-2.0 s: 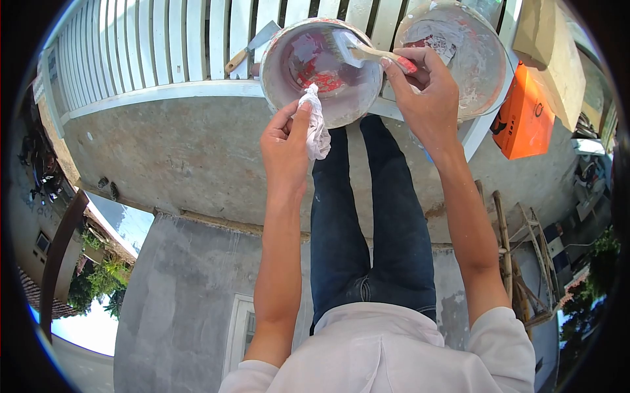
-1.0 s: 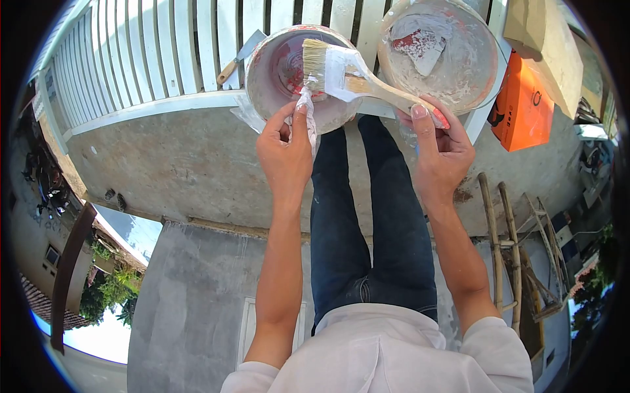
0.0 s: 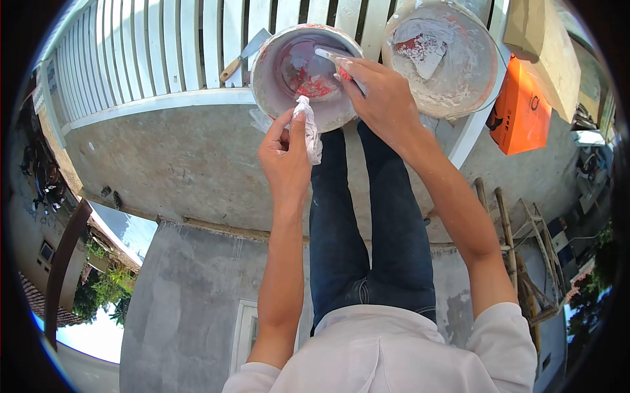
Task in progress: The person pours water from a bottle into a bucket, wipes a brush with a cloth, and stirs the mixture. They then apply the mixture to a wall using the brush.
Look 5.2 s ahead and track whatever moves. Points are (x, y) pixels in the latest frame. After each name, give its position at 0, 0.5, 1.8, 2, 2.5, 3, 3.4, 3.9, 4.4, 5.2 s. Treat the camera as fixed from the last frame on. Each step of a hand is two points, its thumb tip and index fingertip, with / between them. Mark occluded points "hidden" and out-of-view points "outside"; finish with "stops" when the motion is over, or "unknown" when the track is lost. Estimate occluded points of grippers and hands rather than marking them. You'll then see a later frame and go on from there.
paintbrush with red-tipped wooden handle: (335, 61) (315, 91) (342, 57) stops
crumpled white cloth with clear plastic: (310, 131) (294, 135) (309, 134) (321, 137) (325, 124) (329, 131) (327, 129) (329, 133) (324, 132) (323, 123)
left hand: (300, 113)/(301, 108) (280, 120)/(284, 113) (294, 114)/(300, 105) (305, 115)/(313, 106) (310, 128)/(305, 98) (322, 146)/(300, 103) (330, 133)/(307, 110) (326, 138)/(322, 121) (317, 125)/(314, 119) (317, 128)/(317, 115)
right hand: (347, 79)/(343, 63) (316, 111)/(318, 107) (354, 111)/(352, 92) (339, 149)/(337, 122) (329, 147)/(327, 130) (334, 140)/(329, 135) (333, 147)/(333, 139) (329, 127)/(325, 125) (323, 133)/(320, 127) (329, 118)/(324, 115)

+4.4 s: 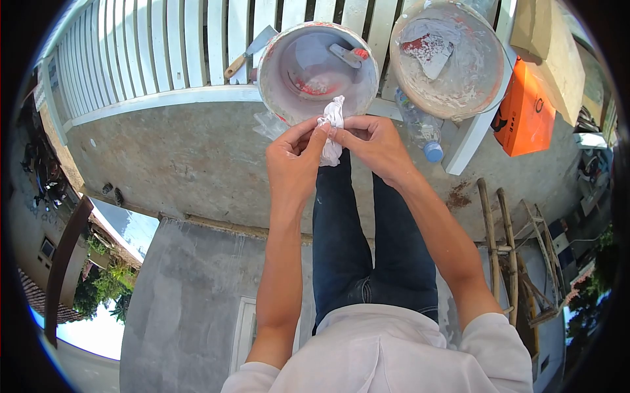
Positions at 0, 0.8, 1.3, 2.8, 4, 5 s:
crumpled white cloth with clear plastic: (332, 132) (330, 123) (334, 125) (358, 125) (353, 121) (469, 147)
left hand: (325, 124)/(322, 117) (324, 127)/(325, 113) (332, 129)/(328, 113) (346, 135)/(342, 120) (336, 133)/(336, 122) (294, 117)/(281, 115)
right hand: (331, 132)/(328, 126) (337, 117)/(332, 114) (344, 112)/(338, 113) (347, 99)/(348, 100) (343, 110)/(343, 108) (516, 134)/(502, 118)

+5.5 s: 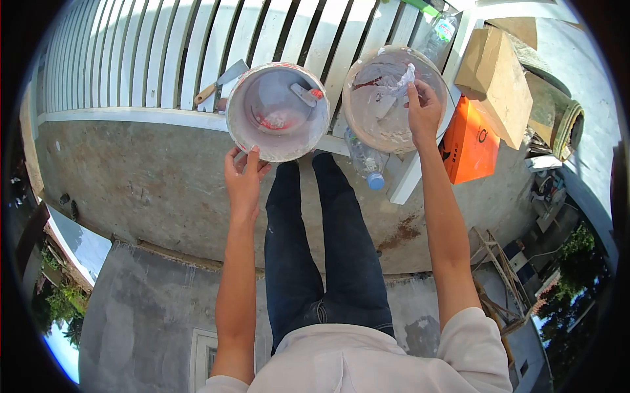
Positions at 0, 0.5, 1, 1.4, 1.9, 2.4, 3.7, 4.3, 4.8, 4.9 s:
white paint bucket with red and blue markings: (278, 112) (278, 111) (271, 118) (235, 196) (320, 346) (440, 356) (519, 302) (524, 294) stops
paintbrush with red-tipped wooden handle: (306, 94) (306, 94) (302, 101) (277, 163) (349, 279) (439, 321) (501, 287) (515, 277) (514, 283) (515, 282)
crumpled white cloth with clear plastic: (396, 86) (382, 80) (386, 78) (386, 78) (386, 78) (386, 78) (386, 78) hidden hidden hidden
left hand: (254, 147)/(245, 145) (259, 148)/(252, 151) (255, 155)/(248, 156) (216, 229)/(208, 224) (264, 351)/(250, 341) (411, 373)/(409, 367) (519, 300)/(521, 295) (525, 293)/(528, 290) stops
right hand: (410, 84)/(410, 81) (387, 69)/(392, 67) (430, 165)/(433, 163) (409, 261)/(414, 247) (393, 290)/(399, 280) (376, 309)/(367, 310) (500, 304)/(501, 301) (517, 289)/(518, 288) stops

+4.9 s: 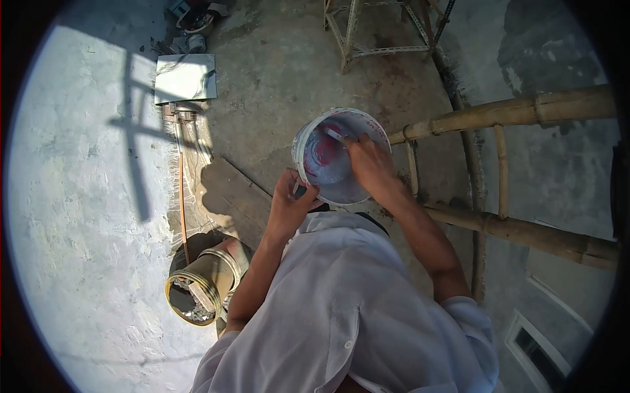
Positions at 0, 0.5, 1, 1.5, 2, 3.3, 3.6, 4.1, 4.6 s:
white paint bucket with red and blue markings: (341, 155) (334, 60) (380, 29) (417, 28) (437, 31) (432, 21) stops
paintbrush with red-tipped wooden handle: (340, 138) (343, 68) (391, 41) (422, 42) (447, 45) (444, 22) (449, 23) (432, 21) (430, 14)
left hand: (316, 185)/(308, 182) (305, 76)/(297, 73) (351, 33)/(342, 29) (390, 21)/(383, 15) (400, 11)/(401, 11) (402, 10)/(413, 0) stops
right hand: (351, 152)/(350, 145) (353, 76)/(359, 75) (396, 45)/(403, 48) (428, 44)/(429, 52) (451, 47)/(453, 54) (440, 21)/(446, 29) (446, 23)/(446, 30) (425, 21)/(426, 26) (425, 16)/(426, 22)

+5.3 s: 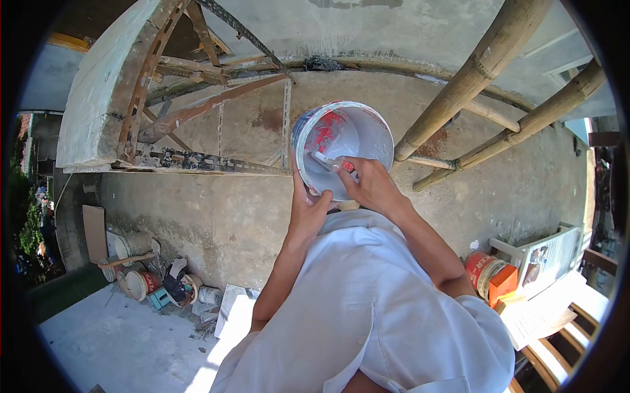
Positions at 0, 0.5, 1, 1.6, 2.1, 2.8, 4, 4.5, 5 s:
white paint bucket with red and blue markings: (342, 151) (331, 163) (321, 156) (326, 83) (345, 37) outside outside outside outside
paintbrush with red-tipped wooden handle: (334, 164) (312, 170) (335, 145) (354, 68) (368, 25) outside outside outside outside
left hand: (330, 193)/(298, 153) (312, 203)/(287, 158) (305, 197)/(280, 154) (312, 119)/(286, 85) (334, 61)/(308, 36) outside outside outside outside
right hand: (342, 171)/(344, 169) (318, 179)/(318, 170) (341, 156)/(347, 148) (362, 71)/(363, 67) (375, 28)/(375, 28) outside outside outside outside

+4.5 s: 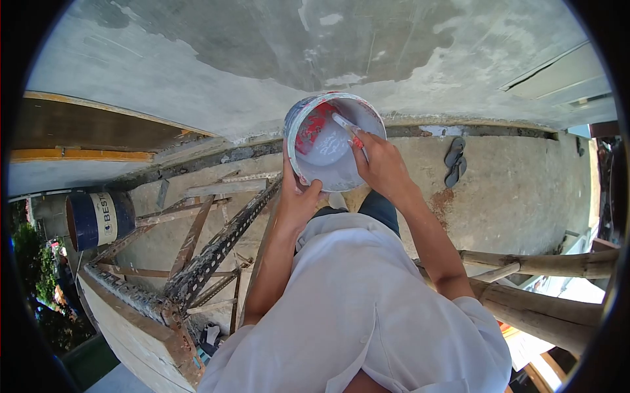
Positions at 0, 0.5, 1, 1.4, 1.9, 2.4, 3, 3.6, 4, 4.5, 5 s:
white paint bucket with red and blue markings: (335, 141) (336, 141) (334, 142) (333, 143) (336, 148) (331, 155) (330, 156) (326, 157) (321, 155) stops
paintbrush with red-tipped wooden handle: (348, 129) (332, 152) (349, 132) (326, 159) (334, 151) (354, 153) (356, 165) (357, 162) (357, 158) (356, 156) (352, 156)
left hand: (319, 183)/(288, 142) (322, 181)/(289, 139) (320, 183)/(288, 141) (319, 183)/(290, 142) (320, 185)/(294, 147) (316, 187)/(295, 154) (314, 187)/(297, 155) (313, 188)/(287, 155) (309, 186)/(285, 153) stops
right hand: (355, 146)/(355, 136) (339, 163)/(340, 157) (353, 145)/(356, 136) (333, 167)/(333, 161) (338, 165)/(338, 159) (367, 157)/(365, 150) (374, 170)/(370, 164) (377, 164)/(372, 161) (379, 158)/(374, 156) (380, 155)/(376, 154) (380, 152)/(373, 153)

